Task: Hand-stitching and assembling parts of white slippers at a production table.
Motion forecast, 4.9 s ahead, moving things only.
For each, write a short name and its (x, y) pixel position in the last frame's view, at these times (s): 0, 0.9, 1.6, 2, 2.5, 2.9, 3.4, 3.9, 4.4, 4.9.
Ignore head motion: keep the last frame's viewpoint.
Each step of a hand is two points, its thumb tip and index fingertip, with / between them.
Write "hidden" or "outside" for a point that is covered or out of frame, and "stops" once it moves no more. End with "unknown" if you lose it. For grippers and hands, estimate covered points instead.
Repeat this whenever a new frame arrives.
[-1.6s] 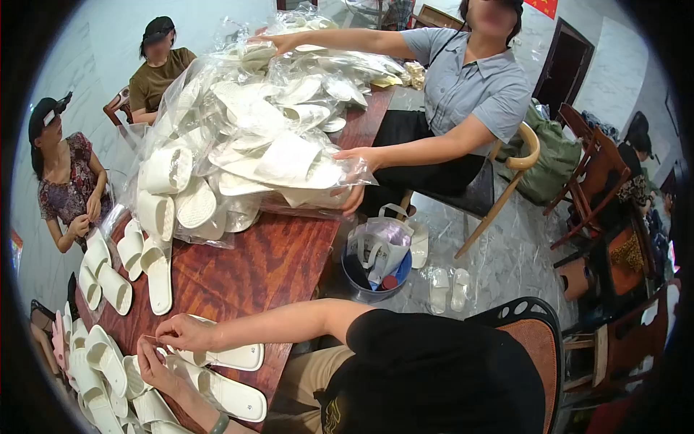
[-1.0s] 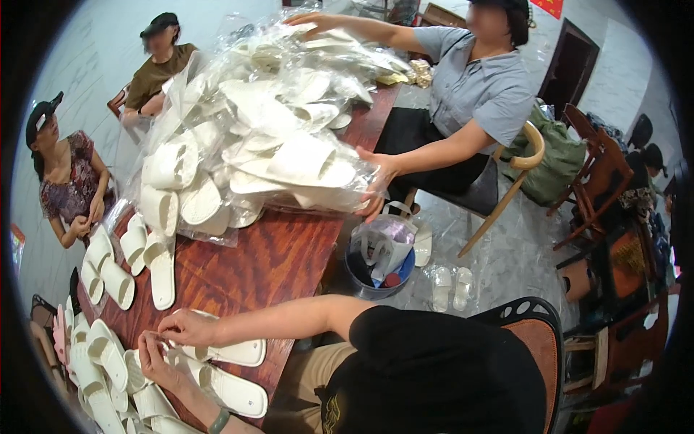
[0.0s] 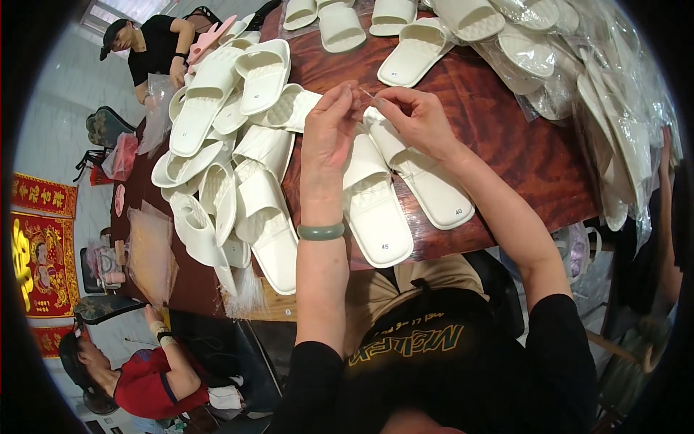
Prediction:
thin plastic tag fastener: (368, 93) (382, 93) (395, 87) (398, 87) (395, 87) (393, 90) (386, 94) (390, 91) (391, 93) (375, 95)
left hand: (346, 91)/(354, 83) (371, 97)/(376, 91) (384, 89)/(384, 87) (387, 92)/(387, 90) (385, 92)/(385, 89) (382, 94)/(383, 89) (379, 95)/(382, 90) (379, 92)/(382, 89) (381, 95)/(384, 92) (369, 99)/(372, 93)
right hand: (378, 102)/(372, 101) (395, 102)/(389, 100) (408, 84)/(404, 85) (411, 82)/(406, 84) (407, 83)/(405, 85) (402, 92)/(400, 89) (394, 94)/(394, 97) (396, 94)/(394, 96) (397, 92)/(397, 94) (381, 97)/(380, 101)

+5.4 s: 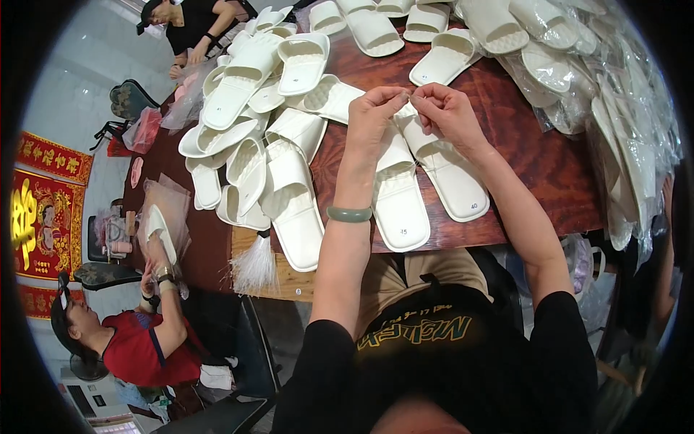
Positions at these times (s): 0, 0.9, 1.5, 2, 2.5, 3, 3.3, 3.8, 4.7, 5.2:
white slipper: (398, 191) (398, 191) (392, 144) (214, 77) (221, 100) (219, 111) stops
white slipper: (447, 168) (447, 168) (449, 151) (289, 70) (263, 82) (257, 86) stops
white slipper: (444, 58) (444, 58) (444, 58) (444, 58) (444, 58) (444, 58) (444, 58) (444, 58) (451, 63) (438, 124)
left hand: (406, 95)/(407, 89) (360, 396)/(372, 377) (422, 144)/(416, 150) (252, 70)/(252, 72) (242, 88)/(232, 102) (330, 46)/(351, 57) (476, 81)/(470, 90) (374, 102)/(373, 109) (406, 112)/(403, 117) (431, 125)/(401, 102)
right hand: (414, 97)/(413, 101) (449, 85)/(446, 88) (464, 79)/(457, 80) (453, 86)/(450, 91) (444, 90)/(442, 96) (456, 86)/(454, 90) (451, 92)/(437, 90) (511, 70)/(496, 71) (466, 44)/(465, 38) (442, 98)/(430, 79)

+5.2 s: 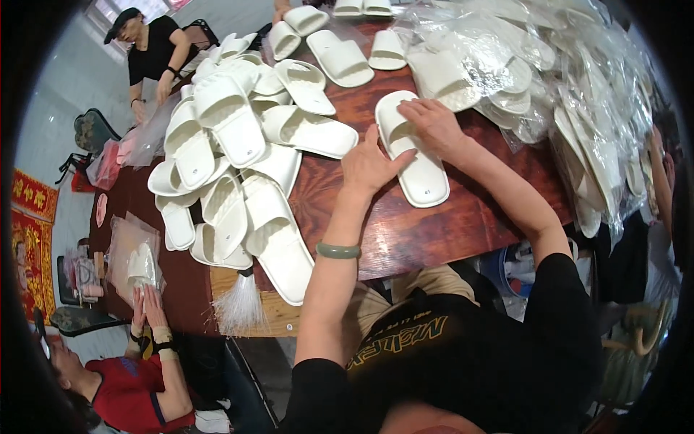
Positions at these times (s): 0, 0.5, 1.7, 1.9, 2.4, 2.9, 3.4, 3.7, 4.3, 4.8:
white slipper: (412, 150) (409, 159) (369, 213) (373, 210) (377, 208) (374, 217) stops
white slipper: (445, 76) (472, 101) (428, 193) (429, 167) (433, 156) (426, 207) stops
thin plastic tag fastener: hidden hidden (401, 178) (400, 185) (407, 180) (398, 216) (386, 256) (373, 227) (408, 224) (389, 219)
left hand: (406, 152)/(375, 131) (385, 150)/(371, 141) (341, 206)/(325, 191) (347, 201)/(333, 188) (350, 202)/(332, 188) (347, 222)/(304, 197) (385, 277)/(392, 270) (364, 238)/(382, 241) (375, 199)/(387, 195) (365, 215)/(368, 205)
right hand: (414, 124)/(402, 107) (450, 96)/(427, 79) (417, 185)/(415, 168) (420, 174)/(419, 152) (437, 128)/(428, 106) (406, 212)/(399, 192) (372, 227)/(372, 220) (382, 217)/(379, 200) (417, 258)/(407, 250) (417, 233)/(413, 224)

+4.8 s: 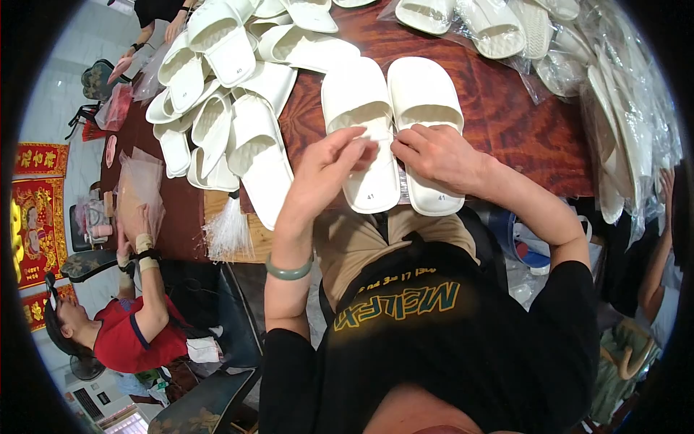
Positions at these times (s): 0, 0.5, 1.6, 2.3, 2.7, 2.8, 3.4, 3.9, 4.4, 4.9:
thin plastic tag fastener: (382, 141) (368, 128) (435, 118) (420, 116) (413, 96) (411, 90) (398, 59) (393, 35) (389, 40) (393, 45)
left hand: (352, 133)/(360, 125) (325, 67)/(313, 88) (415, 57)/(406, 69) (413, 56)/(404, 68) (406, 48)/(407, 63) (408, 50)/(410, 65) (386, 35)/(394, 45) (368, 34)/(379, 37) (374, 44)/(384, 39) (380, 46)/(391, 48)
right hand: (413, 162)/(409, 151) (405, 154)/(400, 145) (433, 191)/(441, 199) (426, 193)/(437, 204) (428, 130)/(437, 134) (428, 125)/(436, 127) (421, 85)/(432, 88) (417, 22)/(404, 21) (403, 43)/(397, 39) (402, 48)/(400, 40)

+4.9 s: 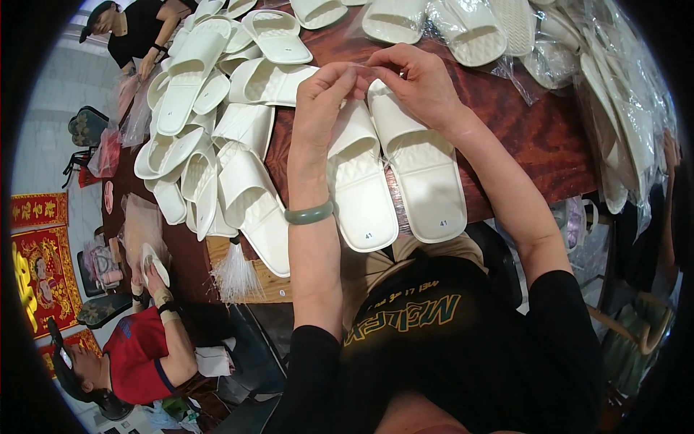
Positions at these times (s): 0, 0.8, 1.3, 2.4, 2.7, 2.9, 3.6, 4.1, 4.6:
thin plastic tag fastener: (367, 67) (373, 72) (375, 68) (382, 70) (363, 70) (373, 71) (375, 73) stops
left hand: (353, 72)/(365, 71) (361, 70)/(372, 73) (364, 70)/(373, 72) (376, 78)/(386, 81) (360, 76)/(371, 73) (366, 77)/(377, 76) (370, 78)/(380, 80) stops
right hand: (376, 69)/(373, 61) (384, 73)/(380, 66) (385, 71)/(382, 65) (388, 74)/(388, 67) (373, 74)/(371, 66) (384, 70)/(379, 63) (387, 75)/(381, 67) (388, 75)/(385, 70) (390, 70)/(386, 65)

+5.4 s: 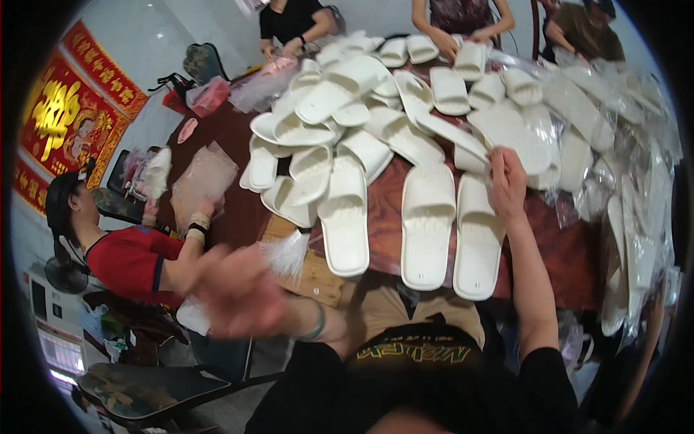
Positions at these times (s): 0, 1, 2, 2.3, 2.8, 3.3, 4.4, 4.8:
white slipper: (427, 226) (389, 233) (305, 108) (316, 127) stops
white slipper: (479, 235) (439, 270) (356, 107) (363, 118) stops
white slipper: (512, 136) (512, 136) (495, 133) (495, 138) (482, 142) (490, 234) (463, 236) (463, 236)
white slipper: (455, 139) (455, 139) (455, 139) (455, 139) (439, 157) (445, 166) (425, 198) (428, 207)
left hand: (218, 332)/(213, 295) (417, 250)/(407, 255) (333, 101)/(317, 103) (416, 135)/(426, 107) (410, 153)/(407, 130) (427, 209)/(407, 187) (435, 254)/(426, 248) (419, 235)/(404, 231)
right hand: (495, 151)/(489, 153) (483, 150)/(477, 155) (500, 153)/(515, 139) (499, 160)/(525, 134) (518, 172)/(522, 141) (523, 223)/(516, 210) (448, 179)/(454, 147) (464, 215)/(473, 163)

